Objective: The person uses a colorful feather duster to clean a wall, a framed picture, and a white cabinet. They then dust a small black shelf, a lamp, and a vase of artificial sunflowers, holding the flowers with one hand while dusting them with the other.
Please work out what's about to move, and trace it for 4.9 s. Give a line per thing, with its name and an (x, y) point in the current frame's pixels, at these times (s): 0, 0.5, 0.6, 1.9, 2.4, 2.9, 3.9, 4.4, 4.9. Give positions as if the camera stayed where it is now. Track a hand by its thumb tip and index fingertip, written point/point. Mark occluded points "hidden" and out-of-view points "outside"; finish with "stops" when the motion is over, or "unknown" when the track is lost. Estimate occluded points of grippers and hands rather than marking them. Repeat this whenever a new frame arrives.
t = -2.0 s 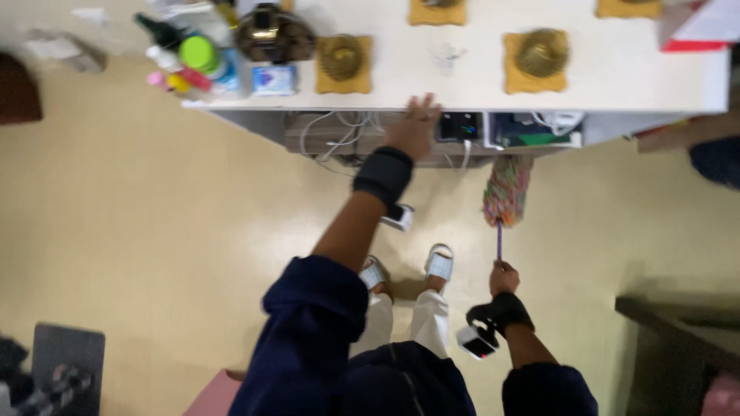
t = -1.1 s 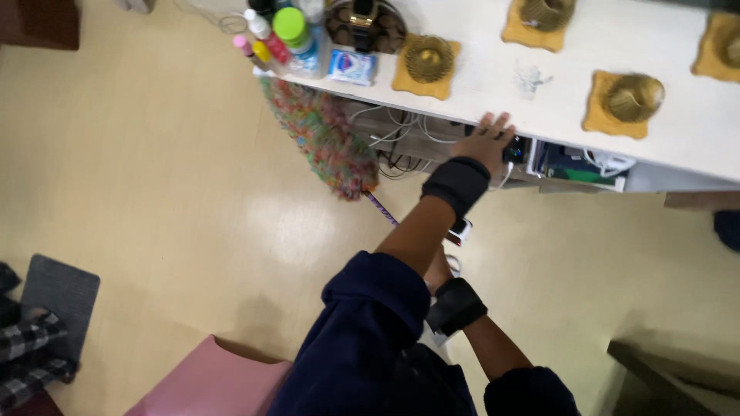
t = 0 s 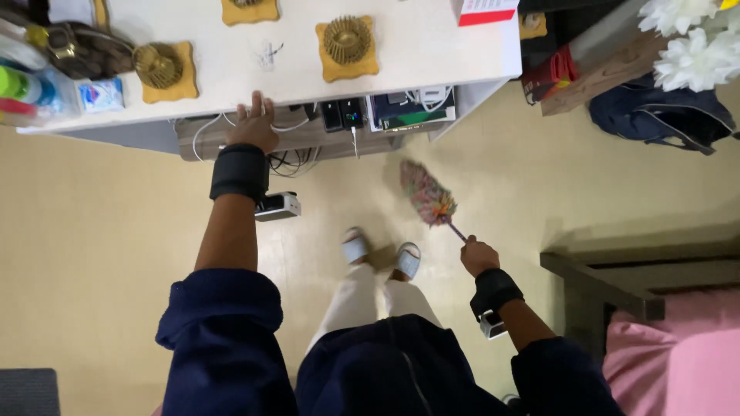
colorful feather duster: (430, 196) (459, 179) (458, 170) (439, 150) (462, 147) (443, 160) (437, 187) (358, 213) (314, 220)
left hand: (266, 133)/(271, 101) (373, 146)/(373, 124) (415, 138)/(417, 107) (423, 118)/(448, 72) (421, 123)/(447, 74) (421, 121)/(444, 71) (461, 173)/(487, 136) (298, 264)/(313, 239) (301, 294)/(309, 277)
right hand: (467, 247)/(473, 245) (499, 224)/(505, 225) (495, 223)/(499, 226) (465, 204)/(465, 209) (480, 200)/(482, 206) (477, 212)/(477, 214) (446, 221)/(445, 212) (403, 243)/(399, 244) (380, 250)/(377, 246)

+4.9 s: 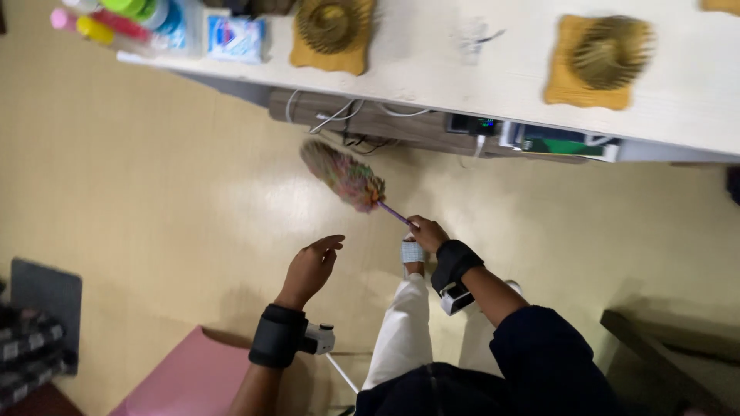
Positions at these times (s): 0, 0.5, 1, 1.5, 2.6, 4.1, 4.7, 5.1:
colorful feather duster: (350, 180) (395, 191) (415, 175) (558, 211) (608, 67) (681, 38) (623, 91) (678, 185)
left hand: (331, 252)/(341, 237) (381, 215)/(388, 205) (398, 204)/(403, 194) (553, 151)/(580, 111) (580, 142)/(594, 92) (572, 126)/(575, 92) (568, 124)/(580, 81) (605, 123)/(591, 119)
right hand: (410, 225)/(408, 221) (435, 237)/(435, 237) (440, 229)/(436, 225) (556, 246)/(557, 245) (591, 174)/(592, 162) (659, 186)/(668, 164) (603, 211)/(611, 190) (683, 210)/(686, 203)

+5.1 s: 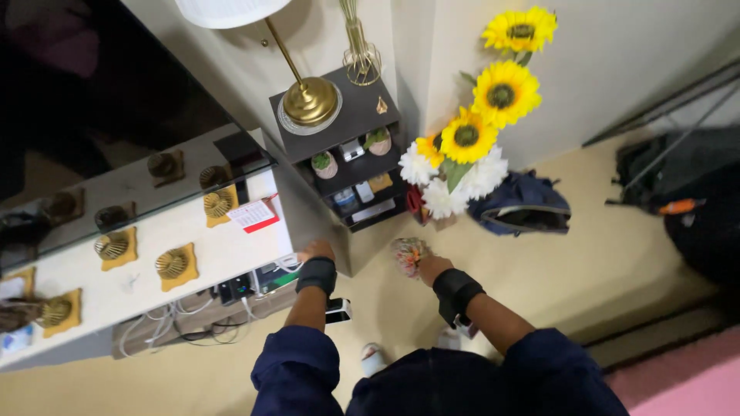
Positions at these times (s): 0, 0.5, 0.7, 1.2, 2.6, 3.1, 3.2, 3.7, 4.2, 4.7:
colorful feather duster: (409, 254) (410, 241) (401, 225) (403, 221) (375, 206) (365, 218) (378, 236) (354, 204) (344, 192) (341, 182)
left hand: (325, 245)/(322, 245) (386, 238)/(385, 237) (395, 229)/(397, 223) (394, 201)/(401, 192) (395, 206)/(386, 196) (371, 214)/(368, 213) (363, 216)/(357, 212) (355, 222)/(345, 207) (356, 221)/(350, 215) (356, 207)/(347, 200)
right hand: (423, 269)/(426, 262) (423, 243)/(424, 237) (411, 224)/(411, 218) (401, 204)/(406, 197) (392, 204)/(398, 205) (382, 219)/(390, 218) (381, 222)/(386, 220) (365, 211)/(367, 207) (359, 188)/(363, 187) (358, 175)/(366, 175)

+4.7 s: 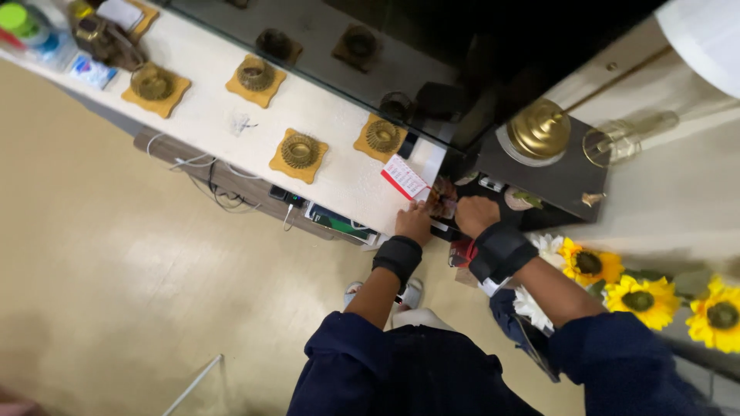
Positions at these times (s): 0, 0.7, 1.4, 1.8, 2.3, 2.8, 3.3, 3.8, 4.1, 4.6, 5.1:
colorful feather duster: (442, 199) (468, 199) (429, 196) (430, 194) (439, 185) (407, 253) (428, 247) (402, 263) (396, 260) (390, 242) (422, 209)
left hand: (426, 225)/(424, 210) (420, 223)/(420, 209) (410, 231)/(423, 211) (403, 237)/(402, 224) (395, 238)/(401, 217) (374, 249)/(387, 227) (377, 235)/(390, 185) (374, 233)/(386, 188) (376, 235)/(392, 202) (375, 221)/(392, 200) (375, 239)/(386, 206)
right hand: (462, 211)/(467, 216) (482, 243)/(486, 233) (388, 267)/(397, 259) (405, 246)/(401, 249) (406, 253)/(406, 253) (400, 296)/(404, 296) (445, 339)/(450, 326) (422, 340)/(425, 334) (400, 317)/(402, 314) (392, 299)/(398, 287) (401, 285)/(412, 269)

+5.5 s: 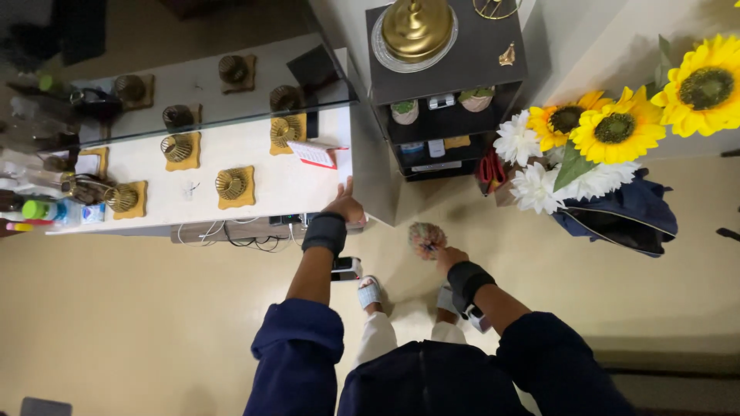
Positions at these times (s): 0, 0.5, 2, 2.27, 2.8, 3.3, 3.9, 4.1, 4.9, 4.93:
colorful feather duster: (427, 240) (399, 227) (438, 197) (418, 226) (420, 225) (420, 235) (409, 234) (406, 239) (419, 240) (419, 241)
red and white desk calendar: (314, 155) (314, 155) (314, 155) (300, 169) (318, 165) (313, 167) (302, 183) (303, 188) (285, 196) (285, 196)
left hand: (363, 223)/(366, 209) (357, 228)/(359, 231) (330, 171)/(332, 171) (304, 141)/(297, 136) (330, 142)/(319, 145) (328, 134)/(314, 133) (316, 152)/(311, 148) (317, 156)/(311, 152) (302, 156)/(301, 152) (302, 156)/(302, 153)
right hand: (438, 258)/(440, 256) (404, 254)/(408, 251) (469, 235)/(470, 232) (460, 246)/(461, 244) (459, 245)/(460, 241) (460, 253)/(461, 249) (451, 249)/(451, 246) (447, 251)/(448, 249) (456, 255)/(457, 251) (456, 255)/(457, 252)

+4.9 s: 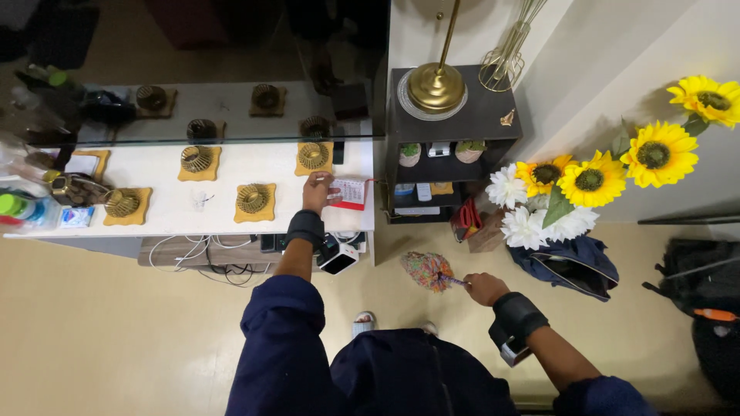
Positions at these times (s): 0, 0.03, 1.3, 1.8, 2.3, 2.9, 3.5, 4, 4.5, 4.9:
colorful feather duster: (429, 270) (429, 271) (426, 260) (411, 264) (361, 293) (400, 205) (434, 265) (456, 200) (483, 195) (468, 181)
left hand: (331, 177)/(329, 174) (332, 177)/(330, 174) (328, 183)/(309, 182) (360, 255)/(364, 250) (407, 303)/(407, 289) (387, 251)/(386, 222) (401, 239)/(397, 233) (457, 232)/(444, 214) (484, 238)/(479, 216) (472, 223)/(471, 208)
right hand: (466, 285)/(465, 283) (466, 285)/(465, 283) (463, 278)/(462, 276) (451, 279)/(456, 279) (450, 306)/(445, 300) (428, 254)/(429, 256) (472, 287)/(475, 289) (527, 298)/(529, 292) (554, 321)/(556, 309) (538, 304)/(528, 285)

